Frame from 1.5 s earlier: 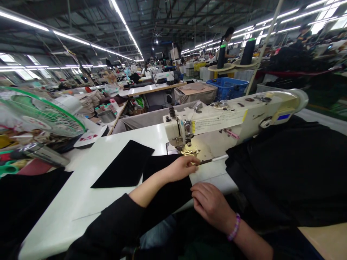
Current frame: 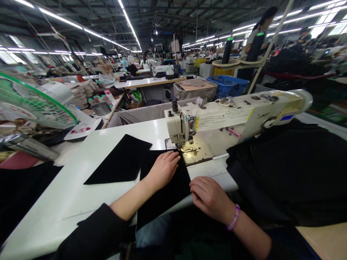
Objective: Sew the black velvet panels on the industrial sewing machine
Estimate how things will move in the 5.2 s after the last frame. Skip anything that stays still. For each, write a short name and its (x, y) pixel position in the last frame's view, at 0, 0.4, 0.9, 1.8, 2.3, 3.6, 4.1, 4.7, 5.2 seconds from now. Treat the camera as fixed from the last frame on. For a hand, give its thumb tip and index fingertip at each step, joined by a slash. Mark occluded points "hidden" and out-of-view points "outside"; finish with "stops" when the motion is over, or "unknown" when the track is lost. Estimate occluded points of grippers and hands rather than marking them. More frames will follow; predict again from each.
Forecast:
black velvet panel: (164, 189) (163, 173) (161, 160) (155, 141) (151, 146) (99, 159) (133, 167) (144, 173) (143, 160)
left hand: (179, 168)/(183, 162) (180, 205)/(191, 194) (180, 186)/(186, 177) (174, 158)/(178, 152) (168, 163)/(166, 150) (122, 169)/(124, 169) (152, 173)/(152, 177) (162, 152)/(161, 152) (148, 178)/(156, 163)
right hand: (196, 193)/(191, 196) (194, 194)/(188, 192) (189, 178)/(184, 177) (184, 160)/(181, 158) (187, 174)/(182, 168) (176, 188)/(173, 179) (160, 192)/(154, 182) (156, 202)/(151, 193) (178, 192)/(173, 184)

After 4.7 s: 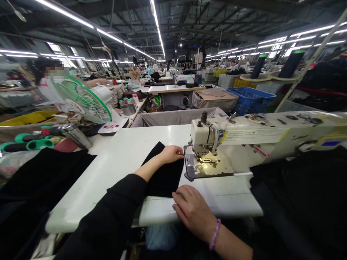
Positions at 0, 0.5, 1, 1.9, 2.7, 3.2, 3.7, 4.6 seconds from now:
black velvet panel: (163, 173) (164, 161) hidden hidden hidden hidden hidden hidden
black velvet panel: hidden hidden outside outside (207, 175) (214, 184) (200, 216) (197, 196)
left hand: (182, 156)/(180, 156) (167, 179)/(175, 166) (183, 154)/(186, 143) (275, 226)/(272, 211) (185, 162)/(174, 154) unknown
right hand: (175, 205)/(171, 196) (199, 201)/(195, 191) (306, 202)/(306, 202) (340, 238)/(312, 223) (248, 162)/(245, 160) outside (250, 239)/(255, 253) (221, 179)/(220, 172)

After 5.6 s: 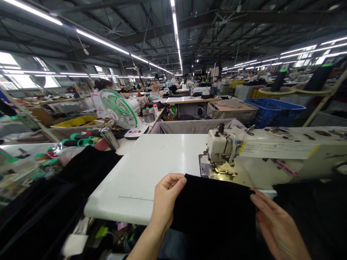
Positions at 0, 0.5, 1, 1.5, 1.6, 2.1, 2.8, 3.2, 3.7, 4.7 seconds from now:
black velvet panel: (214, 209) (208, 210) (209, 210) (190, 203) (192, 207) (198, 204) (196, 194) (195, 177) (194, 158) (185, 166)
left hand: (187, 179)/(185, 179) (185, 178)/(177, 177) (187, 181)/(176, 180) (201, 162)/(200, 161) (207, 168)/(208, 168) (209, 169)/(209, 168) (215, 182)/(216, 180) (213, 207)/(223, 203) (211, 178)/(216, 179) (204, 188)/(204, 177)
right hand: (252, 196)/(251, 191) (248, 192)/(246, 189) (248, 190)/(249, 192) (227, 226)/(228, 227) (228, 235)/(225, 238) (237, 231)/(225, 228) (236, 225)/(225, 220) (228, 206)/(219, 201) (220, 180)/(215, 178) (225, 200)/(219, 191)

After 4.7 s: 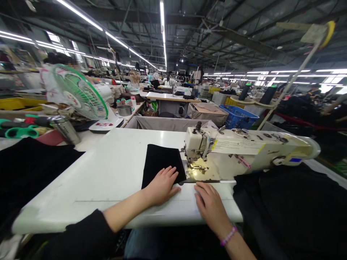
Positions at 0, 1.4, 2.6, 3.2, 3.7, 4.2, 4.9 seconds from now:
black velvet panel: (162, 163) (147, 165) stops
thin sewing thread: hidden (199, 147) (196, 155) (192, 157) (188, 161) (192, 161) (201, 202)
left hand: (179, 184)/(179, 173) (200, 150)/(196, 156) (197, 153)/(195, 162) (193, 158)/(192, 156) (192, 160)/(188, 165) (195, 162)/(190, 166) (200, 200)/(203, 208)
right hand: (197, 193)/(192, 186) (195, 190)/(190, 187) (195, 210)/(186, 210) (203, 198)/(194, 193) (191, 161)/(189, 162) (194, 160)/(192, 161) (204, 205)/(195, 209)

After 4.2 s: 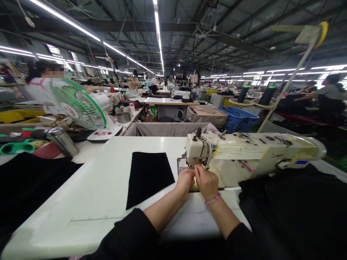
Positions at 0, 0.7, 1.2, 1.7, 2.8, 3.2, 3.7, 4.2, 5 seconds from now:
pink thread snips: (248, 166) (248, 166) (250, 164) (260, 169) (213, 211) (215, 210) (221, 210) (218, 198) (211, 192)
thin sewing thread: (194, 170) (207, 218) hidden hidden (202, 207) (200, 206) (201, 207) (191, 183) (189, 168)
left hand: (197, 171)/(193, 176) (205, 216)/(209, 225) outside outside (199, 206)/(198, 210) (197, 203)/(196, 207) (199, 205)/(198, 210) (189, 182)/(190, 187) (187, 167)/(188, 170)
right hand: (196, 169)/(194, 169) (210, 222)/(200, 227) (255, 169)/(254, 169) (261, 171)/(262, 174) (211, 216)/(209, 202) (213, 214)/(210, 203) (209, 211)/(211, 199) (209, 195)/(208, 200) (202, 189)/(203, 193)

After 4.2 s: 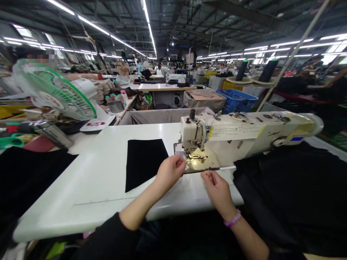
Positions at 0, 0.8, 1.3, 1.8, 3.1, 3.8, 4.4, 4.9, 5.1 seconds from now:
pink thread snips: (211, 177) (201, 172) stops
thin sewing thread: (185, 165) (184, 151) stops
left hand: (184, 164)/(185, 169) (182, 151)/(184, 153) stops
right hand: (203, 175)/(202, 179) (197, 170)/(198, 173) stops

